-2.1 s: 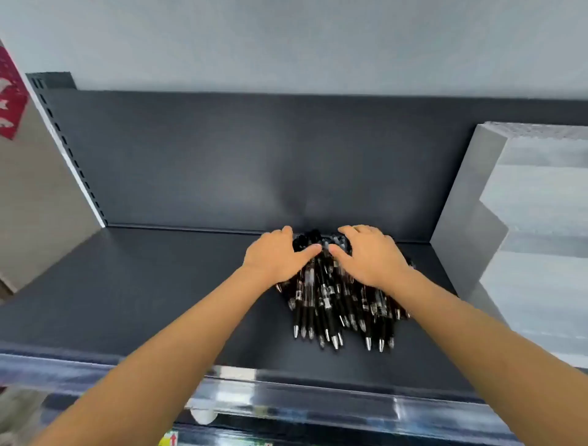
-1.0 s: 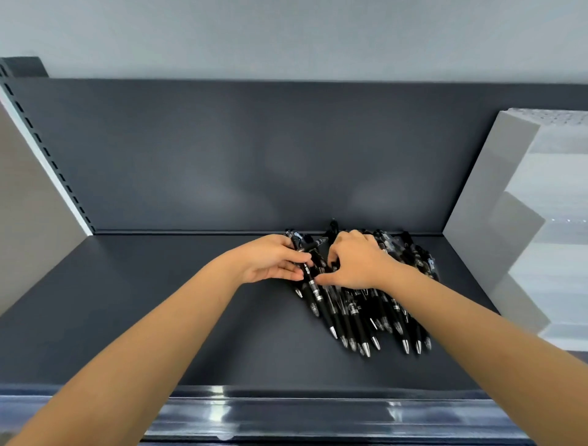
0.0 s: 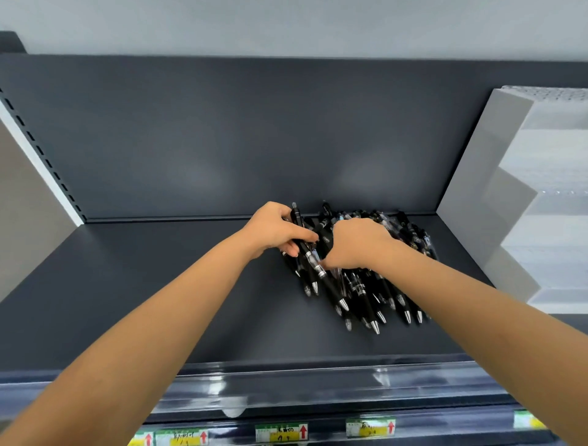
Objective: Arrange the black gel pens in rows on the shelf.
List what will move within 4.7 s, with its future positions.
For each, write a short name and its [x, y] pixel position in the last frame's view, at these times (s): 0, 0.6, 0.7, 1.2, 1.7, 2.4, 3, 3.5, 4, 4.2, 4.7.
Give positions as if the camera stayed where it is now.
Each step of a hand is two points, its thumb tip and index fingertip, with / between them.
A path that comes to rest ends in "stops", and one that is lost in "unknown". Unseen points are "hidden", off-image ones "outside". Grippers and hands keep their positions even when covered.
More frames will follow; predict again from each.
pair of black gel pens: [316, 261] [299, 269] [298, 268] [320, 257] [329, 240] [343, 261] [209, 251] [116, 253] [112, 260] [106, 257] [104, 258]
bunch of clear-barrel gel pens: hidden hidden hidden [343, 256] [348, 246] [360, 239] [223, 233] [120, 257] [128, 259] [142, 256] [148, 260]
left hand: [317, 241]/[301, 232] [306, 244]/[291, 237] [302, 247]/[287, 239] [323, 227]/[315, 228] [334, 206]/[324, 210] [339, 179]/[352, 200] [208, 243]/[216, 228] [120, 236]/[127, 234] [123, 242]/[109, 242] [115, 244]/[103, 245] [129, 244]/[116, 224]
right hand: [325, 258]/[342, 249] [315, 271]/[323, 271] [309, 272]/[322, 268] [317, 231]/[313, 244] [330, 227]/[321, 234] [341, 206]/[323, 216] [208, 216]/[202, 224] [119, 233]/[110, 243] [125, 244]/[117, 247] [131, 242]/[137, 244] [140, 249]/[148, 238]

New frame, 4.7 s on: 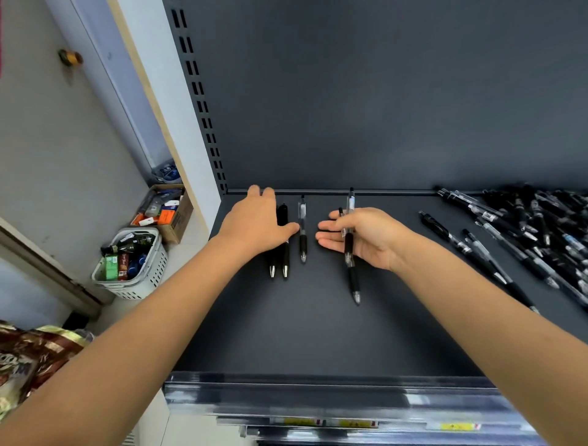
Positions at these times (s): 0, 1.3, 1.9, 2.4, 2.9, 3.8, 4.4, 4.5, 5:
bunch of clear-barrel gel pens: [350, 246] [369, 248] stops
left hand: [298, 221]/[272, 197] [423, 212]/[397, 194] [583, 227]/[505, 204] outside/[548, 223] outside outside outside outside outside
right hand: [324, 230]/[326, 217] [433, 225]/[428, 204] outside outside outside outside outside outside outside

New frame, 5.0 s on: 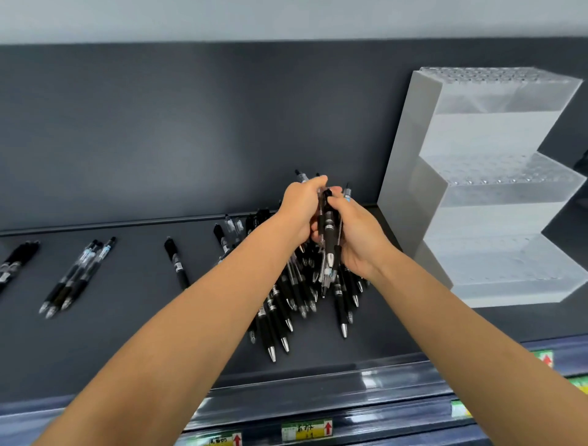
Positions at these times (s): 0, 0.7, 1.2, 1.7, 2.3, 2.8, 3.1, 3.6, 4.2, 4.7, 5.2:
bunch of mixed gel pens: [328, 235] [312, 216] [308, 224] [215, 211] [76, 268] [116, 269] [84, 261] [103, 267] [114, 277] [48, 276] outside
black gel pen: hidden hidden hidden hidden hidden hidden [99, 249] [93, 254] [105, 259] outside outside
left hand: [327, 179]/[337, 194] [283, 158]/[288, 177] [298, 164]/[312, 187] [213, 178]/[228, 186] [64, 253]/[61, 261] [97, 249]/[86, 253] [101, 222]/[109, 241] [82, 249]/[91, 247] [102, 227]/[105, 240] [13, 238]/[8, 248] outside
right hand: [326, 197]/[313, 195] [304, 203]/[302, 218] [295, 167]/[285, 195] [202, 171]/[210, 186] [79, 248]/[94, 251] [119, 251]/[132, 256] [93, 217]/[98, 237] [95, 242]/[100, 249] [109, 242]/[107, 254] [59, 240]/[52, 250] [20, 258]/[17, 248]

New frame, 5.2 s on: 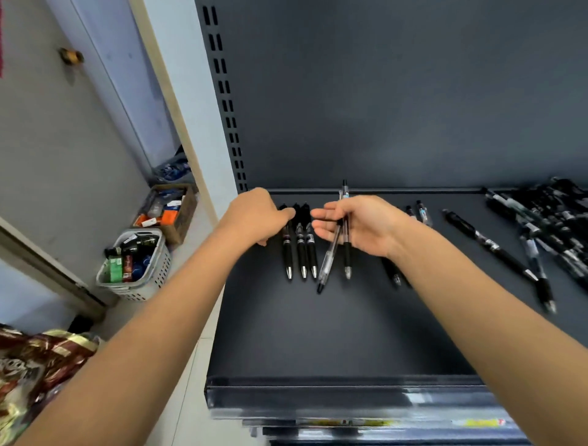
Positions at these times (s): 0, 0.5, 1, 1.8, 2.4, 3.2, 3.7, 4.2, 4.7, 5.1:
bunch of mixed gel pens: [339, 239] [389, 221] [424, 232] [414, 234] [407, 236] stops
left hand: [291, 207]/[274, 227] [382, 224]/[372, 212] [416, 226]/[383, 216] [509, 217]/[473, 198] outside/[516, 212] outside/[586, 214] outside/[566, 204] outside outside outside
right hand: [332, 221]/[322, 210] [384, 203]/[368, 186] [428, 228]/[429, 200] [519, 223]/[522, 210] outside outside outside outside outside outside

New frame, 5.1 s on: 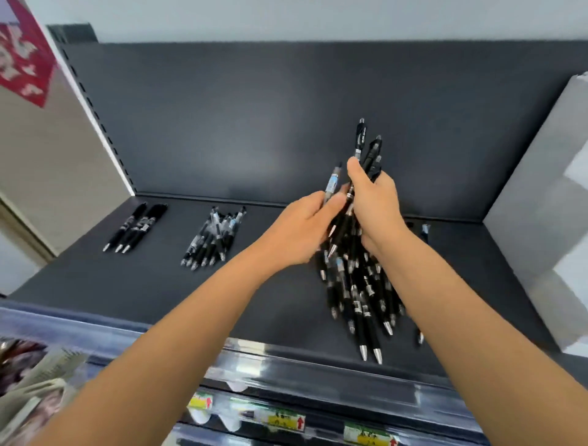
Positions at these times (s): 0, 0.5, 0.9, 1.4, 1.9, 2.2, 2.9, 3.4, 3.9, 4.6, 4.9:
bunch of black gel pens: [356, 189] [213, 237] [229, 238] [211, 242] [158, 228] [146, 225] [148, 223] [154, 226] [162, 232] [165, 254] [167, 237]
clear-barrel gel pen: [326, 207] [186, 224] [210, 233] hidden hidden hidden hidden hidden hidden hidden hidden
black gel pen: hidden hidden [229, 207] [170, 189] [127, 227] [128, 230] hidden hidden hidden hidden hidden
black gel pen: hidden hidden hidden hidden [147, 237] [129, 232] [114, 229] [122, 215] [125, 226] [123, 228] hidden
black gel pen: hidden hidden hidden hidden hidden hidden hidden [159, 204] [162, 210] [129, 204] [137, 225]
left hand: [342, 190]/[332, 218] [194, 219]/[193, 227] [221, 216]/[214, 220] [172, 180]/[171, 191] [134, 216]/[128, 211] [133, 214]/[129, 210] [127, 215]/[123, 214] [132, 204]/[129, 212] [142, 210]/[131, 214] [133, 195]/[123, 205] [148, 219]/[118, 215]
right hand: [349, 161]/[347, 178] [211, 216]/[199, 218] [223, 212]/[216, 216] [193, 206]/[195, 219] [151, 207]/[149, 209] [139, 210]/[134, 206] [133, 189]/[134, 199] [151, 203]/[143, 203] [157, 211]/[154, 208] [159, 221]/[162, 212] [156, 210]/[170, 212]

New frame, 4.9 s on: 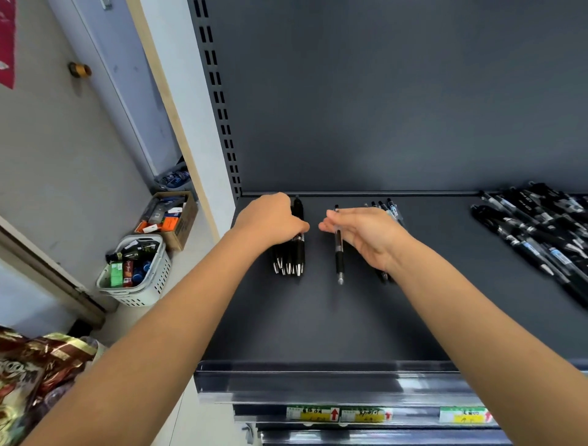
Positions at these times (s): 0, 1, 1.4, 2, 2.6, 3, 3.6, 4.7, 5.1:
handful of black gel pens: hidden hidden hidden hidden hidden outside outside [583, 205] [473, 232]
black gel pen: hidden hidden hidden hidden hidden hidden outside [560, 236] [429, 234]
left hand: [303, 226]/[280, 227] [406, 218]/[387, 215] [475, 214]/[444, 195] outside outside/[583, 210] outside outside outside/[584, 223] [441, 225]/[435, 230]
right hand: [326, 215]/[327, 215] [419, 216]/[414, 205] [466, 225]/[464, 197] outside outside [582, 212]/outside outside [562, 175]/[573, 179] [457, 191]/[463, 202]

